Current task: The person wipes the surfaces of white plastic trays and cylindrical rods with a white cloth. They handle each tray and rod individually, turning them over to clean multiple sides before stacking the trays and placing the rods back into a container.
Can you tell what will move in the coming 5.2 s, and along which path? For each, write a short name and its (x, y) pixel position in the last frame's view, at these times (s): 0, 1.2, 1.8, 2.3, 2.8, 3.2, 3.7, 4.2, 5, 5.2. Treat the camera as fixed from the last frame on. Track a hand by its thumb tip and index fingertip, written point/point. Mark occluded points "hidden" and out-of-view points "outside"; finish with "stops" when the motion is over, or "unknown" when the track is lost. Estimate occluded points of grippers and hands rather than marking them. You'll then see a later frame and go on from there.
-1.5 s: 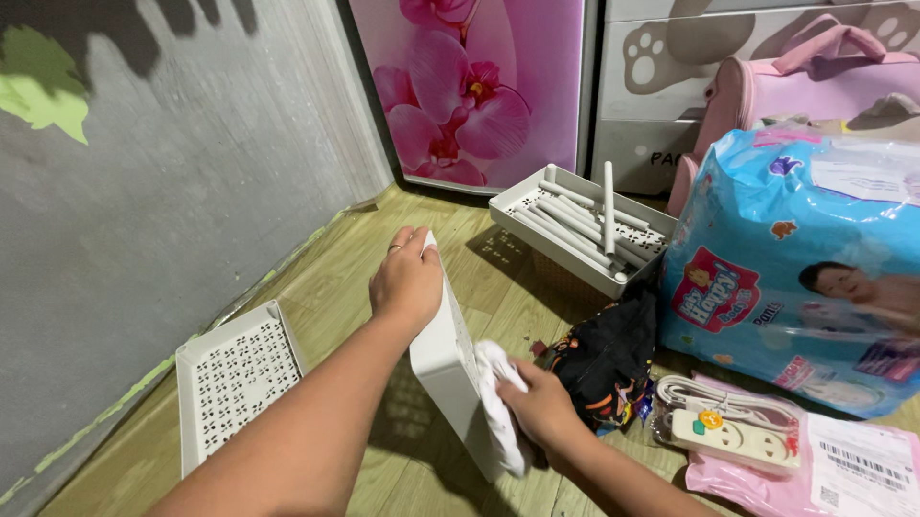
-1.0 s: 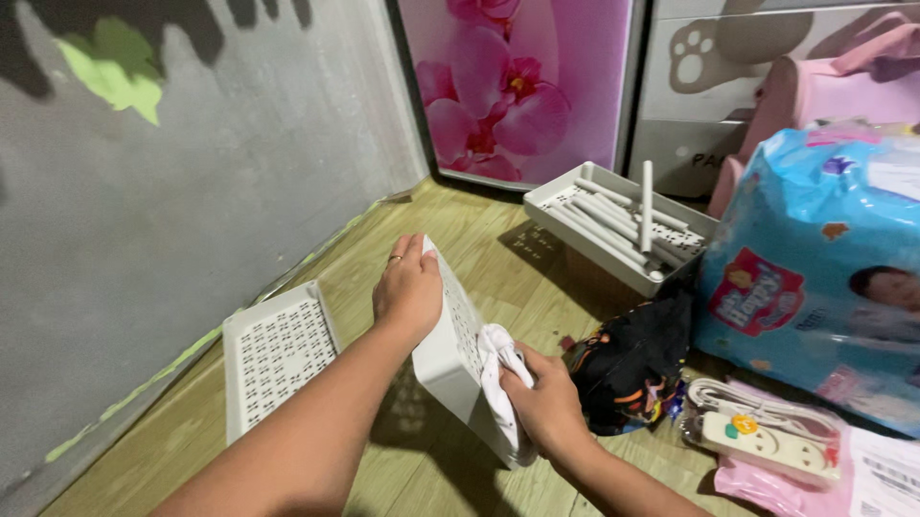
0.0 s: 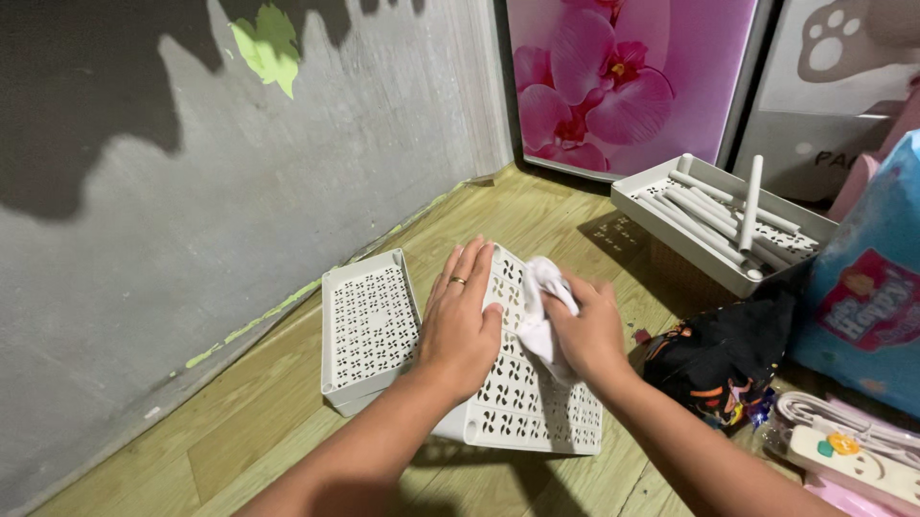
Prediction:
white cloth: (543, 313) (535, 276) (524, 300) (541, 321) (543, 343) (555, 358) (564, 390) (564, 382) (579, 369) (533, 311)
empty white perforated tray: (523, 366) (535, 374) (536, 374) (534, 357) (523, 346) (519, 337) (519, 332) (523, 332) (526, 361) (527, 367)
left hand: (492, 307)/(486, 245) (543, 287)/(502, 232) (535, 264)/(492, 231) (535, 236)/(493, 209) (534, 255)/(497, 218) (503, 269)/(498, 214) (494, 266)/(495, 213) (508, 272)/(502, 212) (513, 314)/(501, 241) (510, 312)/(507, 241)
right hand: (546, 297)/(555, 275) (543, 269)/(552, 249) (537, 283)/(534, 260) (544, 303)/(549, 280) (560, 321)/(556, 313) (548, 362)/(564, 319) (564, 396)/(568, 349) (562, 384)/(577, 340) (574, 362)/(592, 328) (546, 333)/(553, 284)

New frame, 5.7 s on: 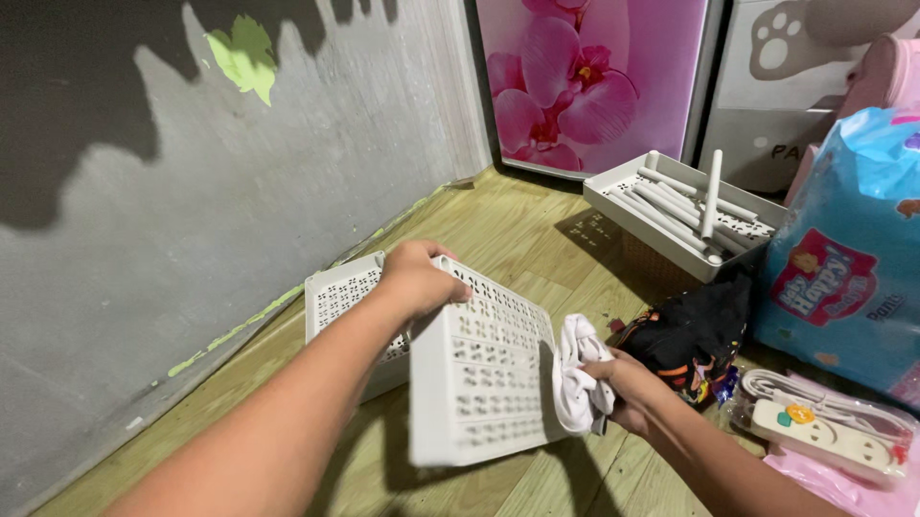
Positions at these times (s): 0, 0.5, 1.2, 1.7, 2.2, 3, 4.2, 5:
white cloth: (581, 373) (602, 349) (639, 307) (597, 258) (592, 230) (499, 315) (503, 346) (516, 368)
empty white perforated tray: (486, 362) (450, 323) (452, 324) (508, 341) (530, 341) (485, 360) stops
left hand: (466, 296)/(456, 266) (393, 232)/(402, 200) (312, 254)/(307, 221) (445, 349)/(452, 305) (504, 321)/(497, 304) (469, 291)/(439, 257) (438, 296)/(424, 264) (466, 281)/(441, 261)
right hand: (582, 368)/(575, 351) (615, 321)/(596, 324) (633, 278)/(621, 276) (595, 270)/(577, 209) (592, 239)/(621, 192) (508, 309)/(522, 291) (499, 357)/(509, 327) (507, 355)/(511, 334)

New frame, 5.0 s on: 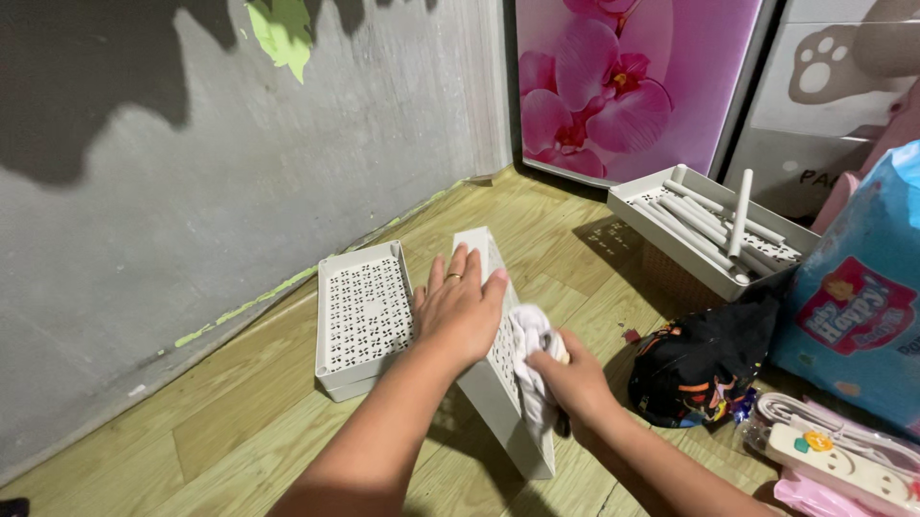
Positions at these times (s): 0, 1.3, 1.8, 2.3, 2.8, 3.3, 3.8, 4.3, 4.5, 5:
white cloth: (535, 366) (547, 271) (542, 325) (569, 329) (537, 337) (520, 323) (600, 275) (588, 288) (559, 321) (551, 336)
empty white perforated tray: (500, 356) (528, 372) (506, 363) (521, 363) (504, 360) (507, 360) (528, 349) (429, 244) (383, 262) (358, 269)
left hand: (498, 273)/(471, 250) (535, 324)/(505, 263) (518, 312)/(488, 258) (537, 325)/(509, 258) (517, 308)/(487, 257) (512, 299)/(488, 249) (540, 288)/(499, 241) (426, 289)/(445, 254) (387, 325)/(410, 295) (364, 334)/(390, 316)
right hand: (528, 352)/(532, 331) (549, 291)/(565, 249) (542, 326)/(548, 298) (564, 312)/(562, 306) (531, 344)/(547, 320) (513, 330)/(534, 302) (590, 272)/(600, 253) (577, 290)/(590, 264) (544, 317)/(555, 288) (542, 340)/(551, 307)

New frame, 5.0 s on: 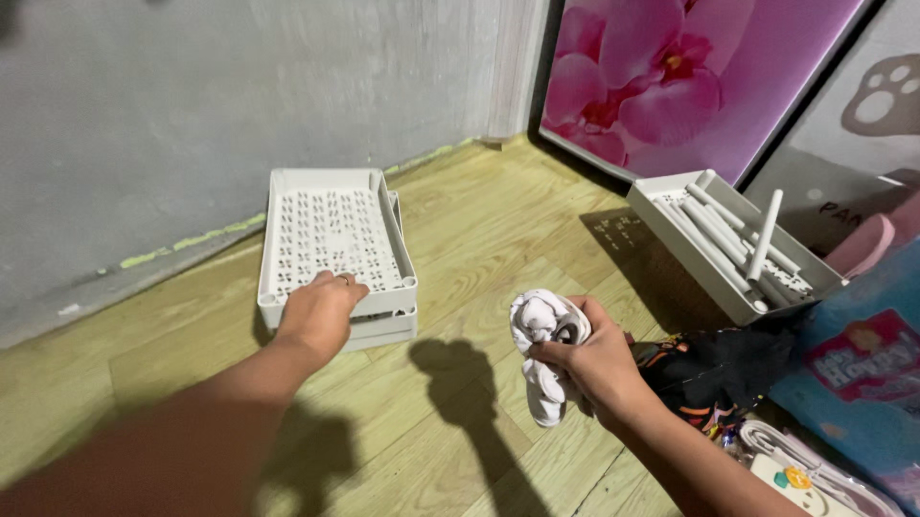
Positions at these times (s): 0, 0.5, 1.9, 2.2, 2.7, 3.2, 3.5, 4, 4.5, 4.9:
white cloth: (546, 348) (646, 321) (716, 302) (721, 308) (702, 306) (621, 351) (644, 447) (738, 365) (706, 355) (716, 366)
empty white perforated tray: (333, 238) (363, 234) (318, 280) stops
white perforated tray with rods: (733, 247) (733, 247) (708, 241) (719, 243) (672, 232) (550, 239) (548, 263) (516, 353) (508, 368) (515, 384)
white plastic rod: (765, 236) (765, 236) (765, 236) (765, 236) (701, 213) (579, 218) (517, 244) (542, 332) (520, 377) (520, 396)
left hand: (333, 316)/(365, 298) (361, 298)/(375, 303) (489, 331)/(489, 306) (506, 326)/(503, 302) (555, 321)/(548, 311) (580, 288)/(577, 290) (529, 320)/(529, 315) (464, 380)/(458, 378) (452, 375)/(450, 369) (475, 381)/(475, 359)
right hand: (536, 351)/(550, 315) (630, 322)/(653, 295) (715, 260)/(705, 269) (726, 259)/(711, 266) (707, 250)/(685, 253) (610, 306)/(583, 313) (615, 390)/(598, 402) (770, 320)/(722, 331) (712, 360)/(698, 342) (724, 354)/(695, 344)

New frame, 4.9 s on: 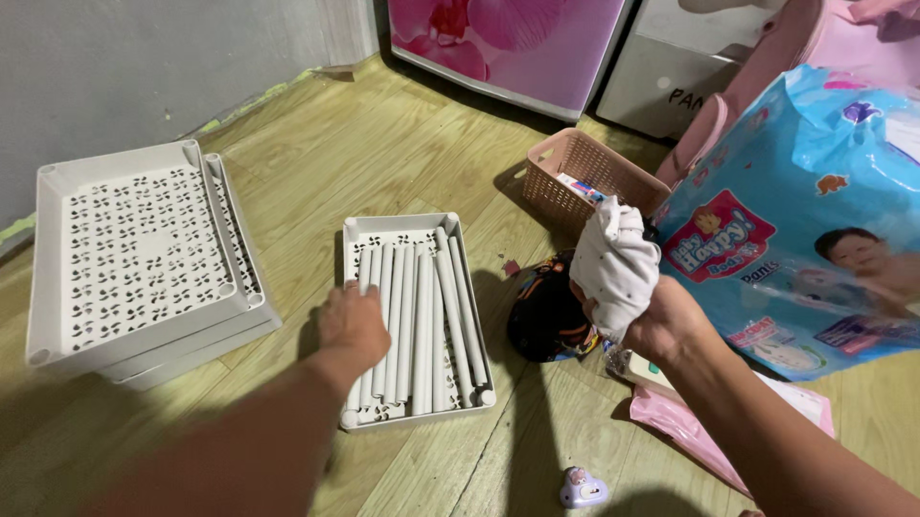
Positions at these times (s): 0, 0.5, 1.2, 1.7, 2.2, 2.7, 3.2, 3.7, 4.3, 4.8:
white cloth: (615, 267) (607, 255) (559, 241) (597, 226) (705, 148) (591, 218) (621, 206) (631, 208) (625, 213) (597, 216)
white plastic rod: (423, 330) (424, 316) (507, 270) (557, 172) (598, 200) (559, 237) (619, 195) (588, 264) (536, 262) (535, 260)
left hand: (368, 325)/(367, 299) (419, 361)/(414, 360) (519, 247)/(521, 263) (552, 254)/(558, 261) (565, 260)/(564, 270) (581, 258)/(559, 297) (585, 292)/(569, 309) (580, 349)/(570, 318) (536, 286)/(544, 292) (449, 319)/(532, 257)
right hand: (623, 254)/(595, 246) (607, 265)/(593, 242) (569, 241)/(573, 192) (586, 261)/(585, 168) (719, 199)/(710, 78) (633, 321)/(594, 209) (642, 311)/(679, 187) (622, 291)/(679, 166) (620, 299)/(652, 171) (620, 307)/(630, 176)

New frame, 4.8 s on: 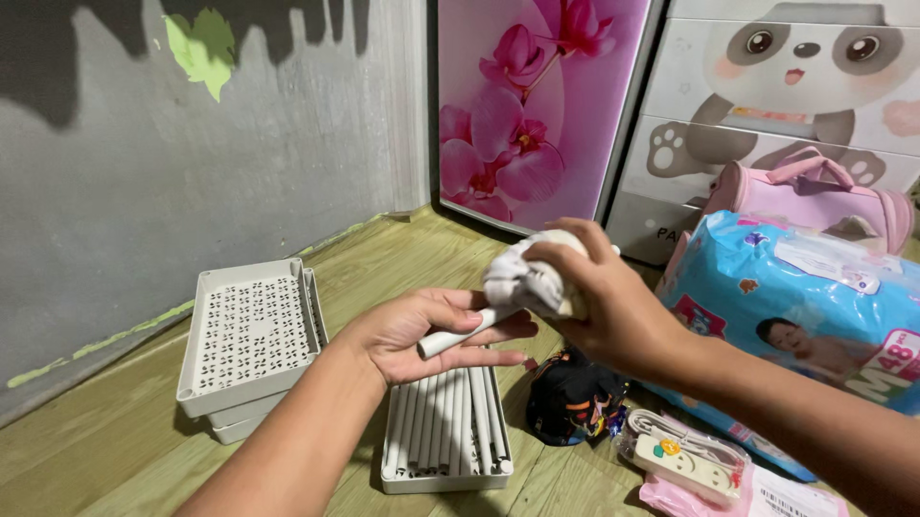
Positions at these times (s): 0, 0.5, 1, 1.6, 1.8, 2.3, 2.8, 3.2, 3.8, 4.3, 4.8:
white cloth: (532, 276) (535, 288) (539, 295) (536, 277) (564, 259) (592, 239) (601, 232) (595, 258) (587, 271) (565, 302) (551, 307)
white plastic rod: (515, 303) (521, 311) (517, 318) (519, 308) (530, 302) (541, 281) (529, 277) (522, 275) (534, 312) (530, 317) (550, 304)
left hand: (477, 317)/(513, 302) (483, 331)/(514, 305) (496, 330)/(506, 286) (511, 308)/(524, 263) (517, 316)/(516, 263) (511, 280)/(517, 297) (474, 244)/(502, 293) (459, 247)/(503, 295) (506, 301)/(519, 341) (503, 304)/(513, 340) (516, 295)/(516, 330)
right hand: (551, 319)/(537, 259) (574, 335)/(544, 273) (555, 337)/(546, 268) (546, 320)/(542, 245) (571, 291)/(567, 226) (607, 274)/(589, 208) (606, 264)/(609, 203) (587, 284)/(604, 241) (590, 287)/(575, 239) (577, 324)/(555, 275) (569, 330)/(550, 279)

